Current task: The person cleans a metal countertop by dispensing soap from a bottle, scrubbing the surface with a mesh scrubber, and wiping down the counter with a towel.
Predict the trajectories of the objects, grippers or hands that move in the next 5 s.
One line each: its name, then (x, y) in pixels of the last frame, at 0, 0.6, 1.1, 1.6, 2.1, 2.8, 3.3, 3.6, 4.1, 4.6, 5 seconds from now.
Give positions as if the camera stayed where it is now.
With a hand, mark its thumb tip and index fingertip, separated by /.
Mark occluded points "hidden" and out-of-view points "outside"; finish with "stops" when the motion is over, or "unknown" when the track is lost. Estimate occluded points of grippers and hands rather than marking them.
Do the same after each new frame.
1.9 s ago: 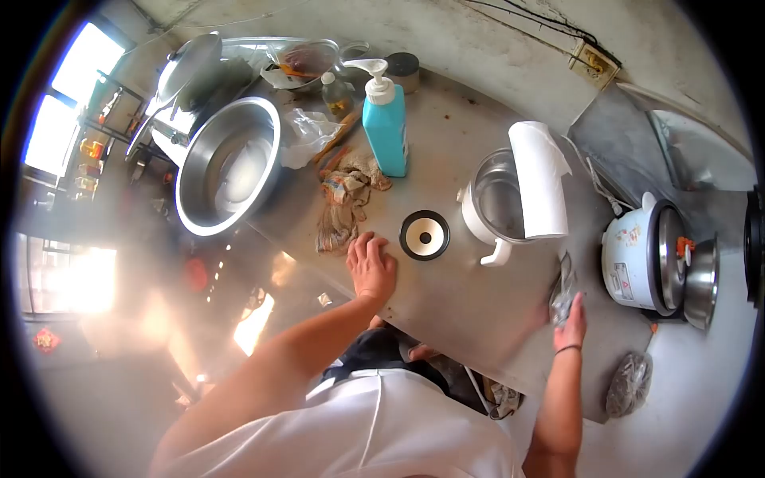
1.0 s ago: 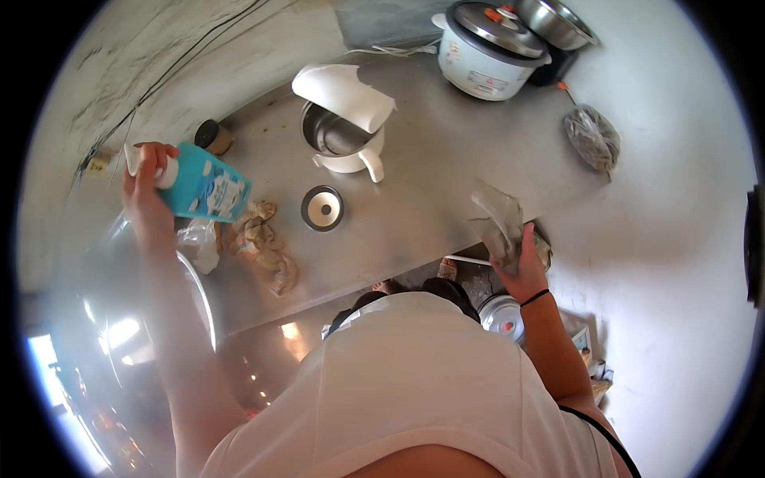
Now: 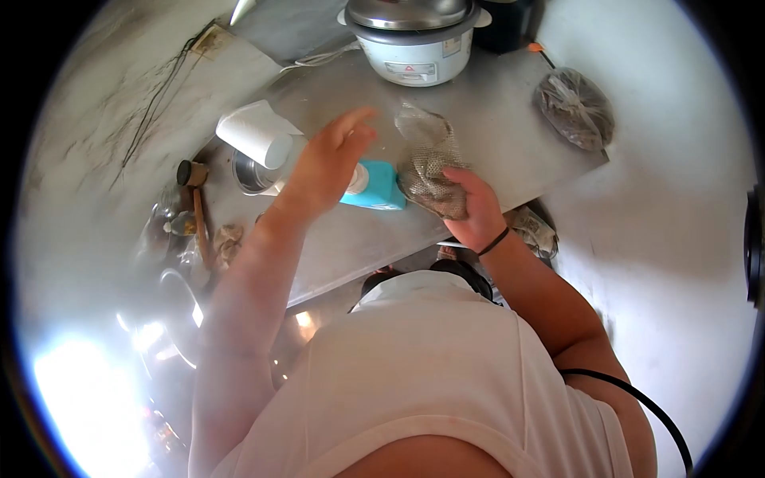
turquoise pump soap bottle: (374, 185) (376, 194) (378, 192) (370, 158) (353, 100) (342, 100) stops
gray mesh scrubber cloth: (429, 161) (380, 128) (451, 125) (497, 176) (464, 162) (455, 170) (474, 92) (464, 102) (520, 62) (485, 68) (492, 69)
left hand: (368, 126)/(369, 115) (389, 141)/(352, 81) (374, 139)/(354, 89) (337, 105)/(324, 88) (327, 54)/(299, 34) (350, 197)/(337, 171) (349, 210)/(337, 185) stops
right hand: (453, 178)/(438, 167) (394, 114)/(369, 112) (477, 125)/(461, 118) (499, 172)/(505, 158) (463, 176)/(467, 145) (440, 181)/(436, 156) (464, 94)/(474, 75) (464, 107)/(470, 86) (510, 64)/(520, 53) (467, 70)/(469, 57) (482, 71)/(485, 55)

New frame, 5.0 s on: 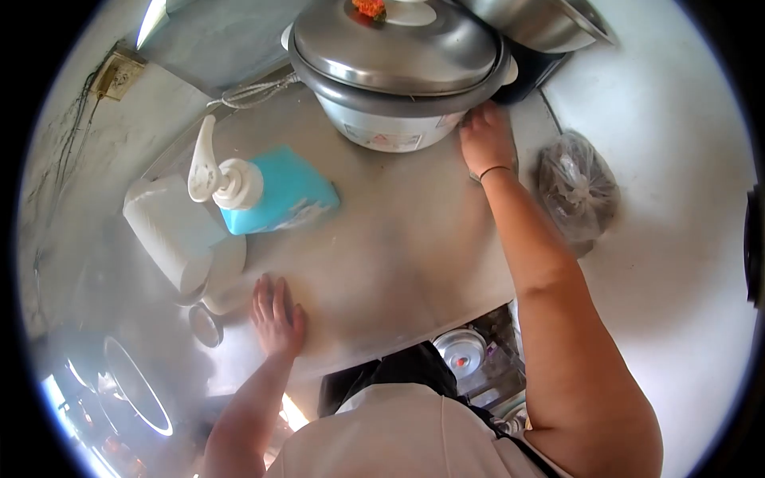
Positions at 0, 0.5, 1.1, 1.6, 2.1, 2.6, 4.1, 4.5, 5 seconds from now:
gray mesh scrubber cloth: (484, 123) (478, 140) (503, 148) (382, 279) (364, 296) (370, 213) (435, 281) (523, 251) (548, 248)
knotted clear plastic bag with brown contents: (575, 188) (575, 188) (575, 188) (575, 188) (575, 188) (575, 188) (575, 188) (575, 188) (585, 223)
left hand: (293, 308)/(278, 277) (293, 308)/(278, 278) (292, 307)/(278, 276) (296, 306)/(282, 278) (296, 304)/(280, 278) (288, 306)/(275, 284) (287, 296)/(280, 276) (498, 251)/(514, 222) (591, 222)/(591, 200)
right hand: (472, 123)/(479, 102) (475, 154)/(479, 128) (485, 155)/(505, 135) (362, 305)/(353, 277) (353, 316)/(346, 288) (347, 224)/(353, 194) (426, 296)/(422, 267) (505, 262)/(512, 233) (531, 258)/(536, 239)

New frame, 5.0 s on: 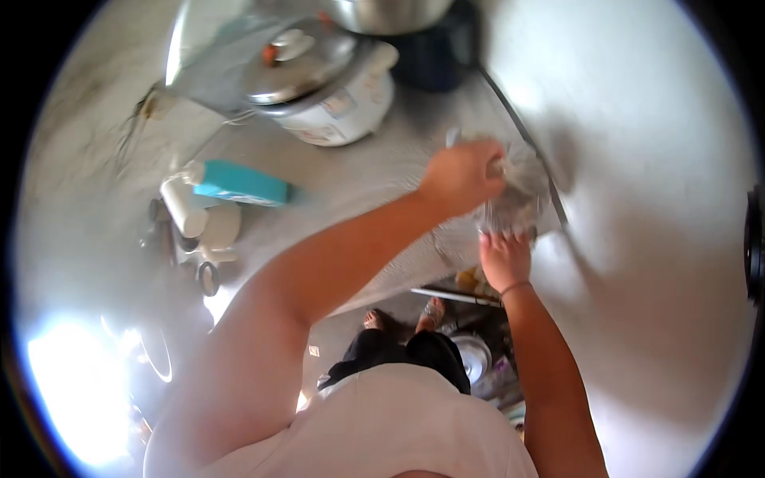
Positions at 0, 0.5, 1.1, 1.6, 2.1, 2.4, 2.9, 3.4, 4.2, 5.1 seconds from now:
gray mesh scrubber cloth: (504, 229) (516, 167) (513, 202) (518, 171) (520, 172) (520, 163) (502, 118) (490, 168) (438, 160) (418, 129)
knotted clear plastic bag with brown contents: (512, 185) (263, 30) (235, 5) outside outside hidden hidden hidden hidden hidden
left hand: (497, 175)/(495, 151) (186, 20)/(189, 4) outside outside (364, 114)/(382, 77) (344, 252)/(337, 222) (346, 234)/(345, 202) stops
right hand: (483, 240)/(490, 219) (488, 164)/(496, 139) (488, 210)/(499, 180) (490, 172)/(498, 146) (496, 173)/(505, 147) (506, 179)/(513, 151) (485, 126)/(497, 107) (466, 178)/(478, 153) (421, 173)/(417, 147) (393, 130)/(391, 109)

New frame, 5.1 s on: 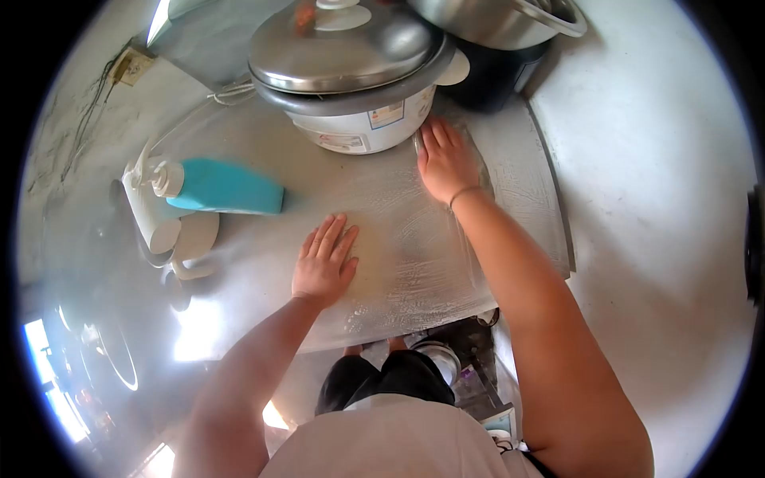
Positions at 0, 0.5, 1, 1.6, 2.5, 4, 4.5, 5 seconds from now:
gray mesh scrubber cloth: (452, 151) (512, 144) (494, 217) (326, 275) (190, 333) (217, 346) (181, 319) (178, 313)
left hand: (353, 258)/(356, 225) (349, 258)/(351, 226) (346, 249)/(344, 221) (261, 328)/(243, 303) (168, 349)/(157, 340) (168, 331)/(161, 323) stops
right hand: (422, 146)/(424, 119) (497, 140)/(507, 121) (484, 233)/(485, 204) (328, 291)/(310, 265) (179, 351)/(169, 339) (229, 361)/(208, 354) (182, 334)/(168, 317) (182, 327)/(168, 309)

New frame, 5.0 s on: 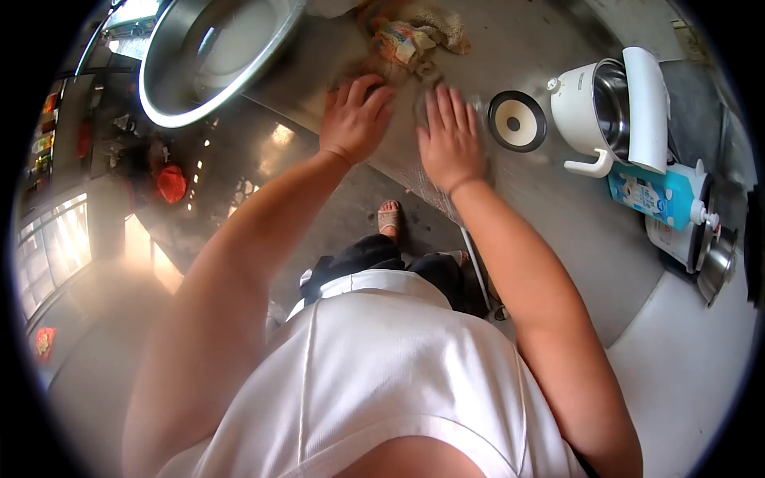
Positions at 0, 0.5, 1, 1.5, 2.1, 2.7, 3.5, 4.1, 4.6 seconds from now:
gray mesh scrubber cloth: (447, 116) (529, 190) (585, 206) (605, 218) (626, 198) (640, 157) (643, 147) (614, 193) (604, 210)
left hand: (388, 102)/(392, 86) (389, 105)/(396, 90) (388, 104)/(392, 86) (384, 101)/(389, 84) (437, 157)/(433, 131) (529, 183)/(535, 147) (537, 181)/(539, 148) (539, 181)/(546, 148) (542, 181)/(549, 150)
right hand: (418, 127)/(431, 91) (507, 199)/(526, 172) (567, 201)/(587, 188) (598, 209)/(614, 201) (623, 205)/(635, 196) (630, 160)/(642, 151) (637, 137)/(643, 131) (608, 193)/(616, 174) (599, 217)/(610, 197)

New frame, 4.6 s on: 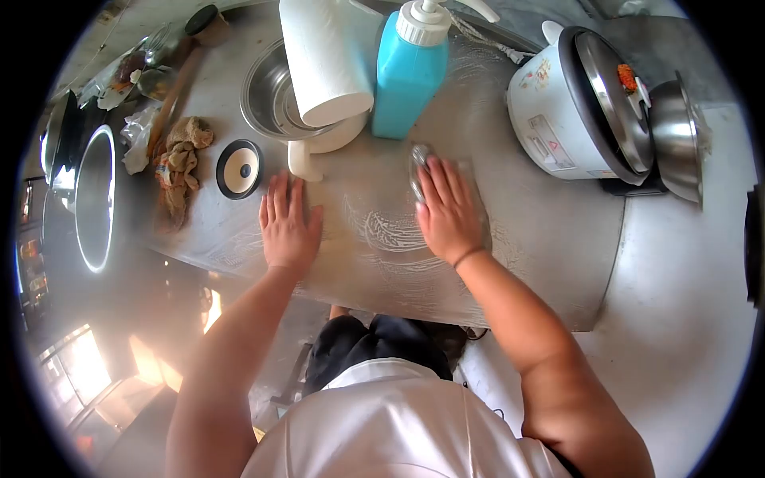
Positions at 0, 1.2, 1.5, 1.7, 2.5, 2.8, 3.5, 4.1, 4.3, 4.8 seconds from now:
gray mesh scrubber cloth: (443, 183) (605, 244) (604, 227) (548, 238) (513, 187) (453, 190) (375, 214) stops
white rice cooker with steel lid: (581, 105) (581, 105) (581, 105) (581, 105) (581, 105) (581, 105) (599, 113) (608, 196) (614, 219) (619, 225)
right hand: (428, 198)/(431, 165) (560, 232)/(570, 211) (547, 206)/(555, 188) (488, 234)/(498, 203) (488, 178)/(515, 157) (463, 190)/(474, 160) (509, 104)/(518, 99) (538, 246)/(543, 226) (548, 286)/(556, 266) (558, 315)/(560, 304)

